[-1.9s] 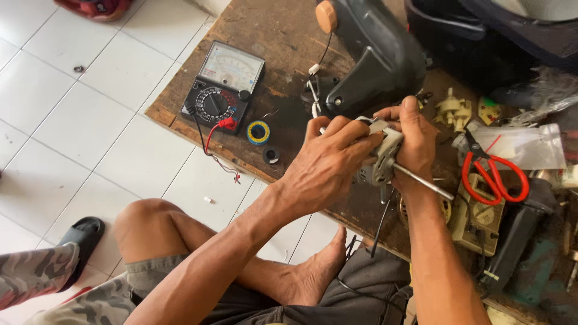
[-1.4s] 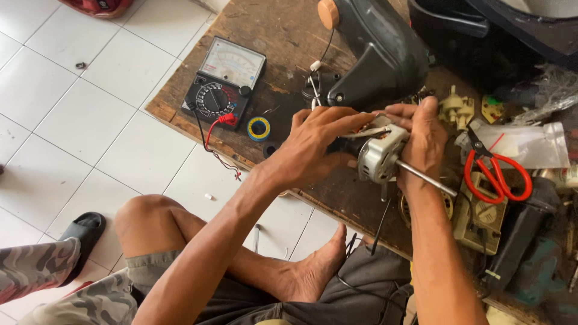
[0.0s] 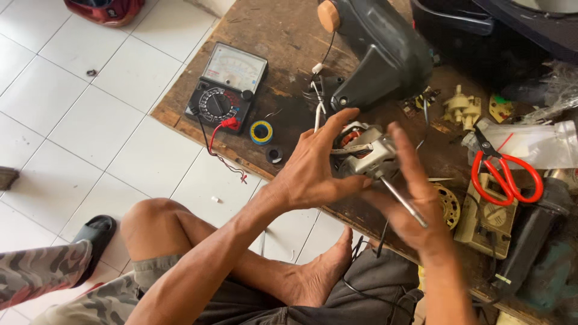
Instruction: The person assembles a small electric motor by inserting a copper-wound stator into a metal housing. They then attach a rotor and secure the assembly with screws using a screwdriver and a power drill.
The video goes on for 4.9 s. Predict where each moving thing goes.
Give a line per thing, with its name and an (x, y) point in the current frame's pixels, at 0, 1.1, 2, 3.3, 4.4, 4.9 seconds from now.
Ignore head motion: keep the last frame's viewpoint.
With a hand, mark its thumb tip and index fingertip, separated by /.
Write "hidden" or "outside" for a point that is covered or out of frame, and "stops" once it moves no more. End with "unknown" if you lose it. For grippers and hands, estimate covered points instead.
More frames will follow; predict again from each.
silver electric fan motor: (366, 152) (351, 151) (356, 153) (342, 160) (348, 158) (351, 158)
left hand: (366, 183)/(357, 111) (342, 185)/(338, 131) (344, 185)/(339, 131) (336, 189)/(330, 143) (323, 176)/(328, 169) (328, 178)/(331, 172)
right hand: (363, 194)/(395, 127) (343, 181)/(355, 129) (354, 205)/(354, 234) (336, 189)/(346, 132) (346, 191)/(362, 131) (348, 197)/(383, 162)

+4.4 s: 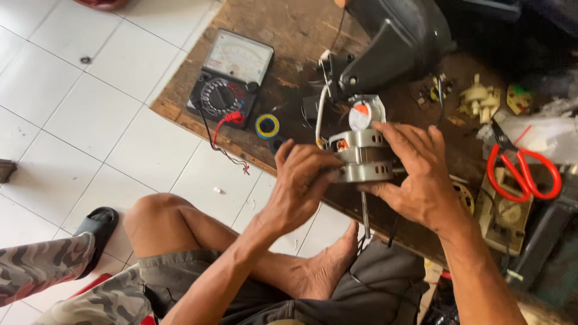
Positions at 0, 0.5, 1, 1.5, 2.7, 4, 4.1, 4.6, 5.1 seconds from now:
silver electric fan motor: (361, 153) (365, 154) (364, 155) (371, 154) (372, 156) (372, 156) (371, 158) (369, 158) (365, 160)
black box capacitor: (311, 108) (311, 108) (311, 108) (311, 108) (311, 108) (312, 127) (313, 158) (303, 159) (294, 160)
left hand: (334, 173)/(340, 166) (340, 175)/(343, 169) (337, 173)/(344, 166) (340, 170)/(354, 155) (328, 160)/(343, 162) (337, 184)/(333, 188) (338, 197)/(339, 200) (343, 191)/(340, 193) (327, 188)/(328, 194)
right hand: (358, 188)/(375, 124) (362, 195)/(400, 159) (348, 181)/(394, 170) (366, 199)/(403, 182) (354, 191)/(387, 168) (357, 189)/(387, 169) (354, 188)/(387, 168) (358, 191)/(384, 171) (350, 193)/(377, 169)

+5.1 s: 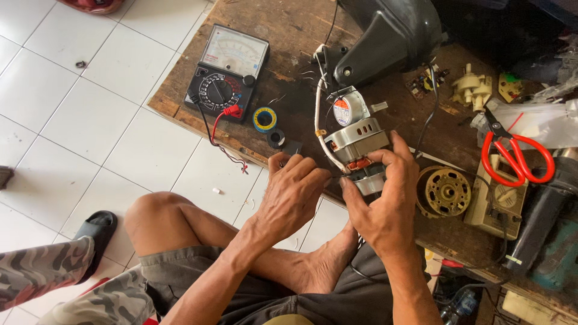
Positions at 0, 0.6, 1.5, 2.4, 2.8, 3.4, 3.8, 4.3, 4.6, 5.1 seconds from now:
black box capacitor: (291, 150) hidden hidden (307, 135) stops
left hand: (324, 177)/(326, 183) (342, 142)/(314, 127) (346, 172)/(343, 163) (346, 171)/(340, 170) (348, 169)/(338, 171) (339, 171)/(335, 175) (331, 164)/(340, 170) (340, 167)/(343, 167) (337, 167)/(344, 170) (344, 168)/(347, 170)
right hand: (347, 180)/(372, 154) (353, 180)/(378, 156) (351, 177)/(379, 156) (357, 176)/(383, 153) (346, 152)/(381, 113) (347, 149)/(383, 121) (350, 149)/(382, 123) (349, 192)/(407, 153) (349, 185)/(404, 148) (345, 178)/(408, 144)

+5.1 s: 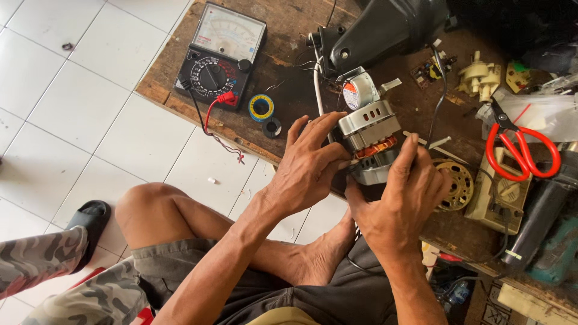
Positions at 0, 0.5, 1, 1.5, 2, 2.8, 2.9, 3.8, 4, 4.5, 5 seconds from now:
silver electric fan motor: (371, 135) (370, 122) (371, 117) (370, 117) (374, 113) (373, 116) (373, 117) (376, 107) (370, 110) (369, 113) (363, 123)
left hand: (344, 160)/(347, 162) (351, 154)/(351, 150) (377, 164)/(349, 102) (368, 157)/(356, 93) (374, 145)/(361, 89) (387, 157)/(367, 84) (389, 159)/(369, 85) (395, 114)/(380, 73) (387, 118)/(378, 75) (382, 138)/(364, 78) (379, 150)/(363, 92)
right hand: (345, 170)/(413, 136) (353, 160)/(410, 98) (375, 162)/(409, 92) (374, 158)/(399, 96) (384, 155)/(414, 74) (388, 151)/(388, 93) (375, 154)/(381, 94) (354, 134)/(396, 88) (351, 147)/(386, 89) (374, 162)/(388, 77) (435, 69)/(436, 37)

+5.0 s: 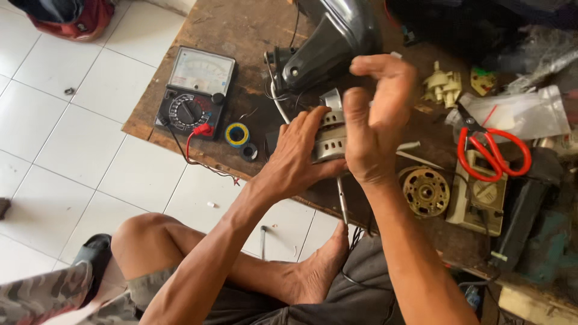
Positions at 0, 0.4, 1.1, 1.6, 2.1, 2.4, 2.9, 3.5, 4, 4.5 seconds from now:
silver electric fan motor: (331, 140) (330, 130) (325, 127) (339, 132) (336, 131) (338, 135) (337, 140) (331, 139) stops
red-handled scissors: (487, 144) (487, 144) (487, 144) (487, 144) (487, 144) (487, 144) (487, 144) (479, 139) (435, 143) (414, 129)
cream plastic gearbox: (443, 86) (443, 86) (443, 86) (443, 86) (443, 86) (443, 86) (443, 86) (443, 86) (433, 81) (415, 59)
left hand: (347, 165)/(328, 112) (338, 136)/(327, 90) (331, 122)/(331, 84) (351, 137)/(346, 94) (347, 135)/(342, 95) (350, 140)/(340, 95) (350, 166)/(346, 116) stops
right hand: (356, 95)/(365, 64) (364, 160)/(374, 139) (362, 133)/(354, 105) (377, 137)/(366, 108) (370, 146)/(362, 110) (373, 149)/(372, 118) (345, 169)/(359, 129) (473, 148)/(493, 122) (429, 144)/(447, 126) (484, 130)/(497, 121)

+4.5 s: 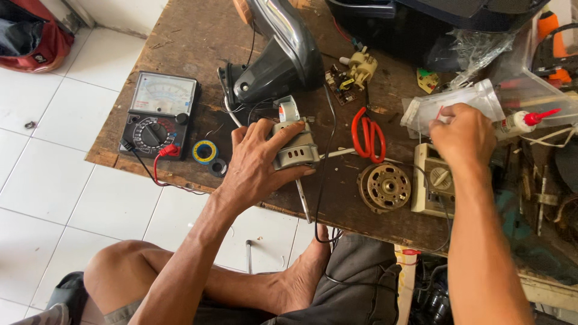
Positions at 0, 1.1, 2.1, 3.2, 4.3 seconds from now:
small zip bag with red stripe: (426, 116) (386, 91) stops
left hand: (311, 171)/(302, 124) (309, 172)/(300, 128) (307, 177)/(301, 126) (309, 176)/(304, 133) (303, 170)/(311, 157)
right hand: (432, 124)/(442, 115) (419, 121)/(421, 122) (320, 163)/(311, 150) (387, 123)/(387, 118) (306, 132)/(308, 129)

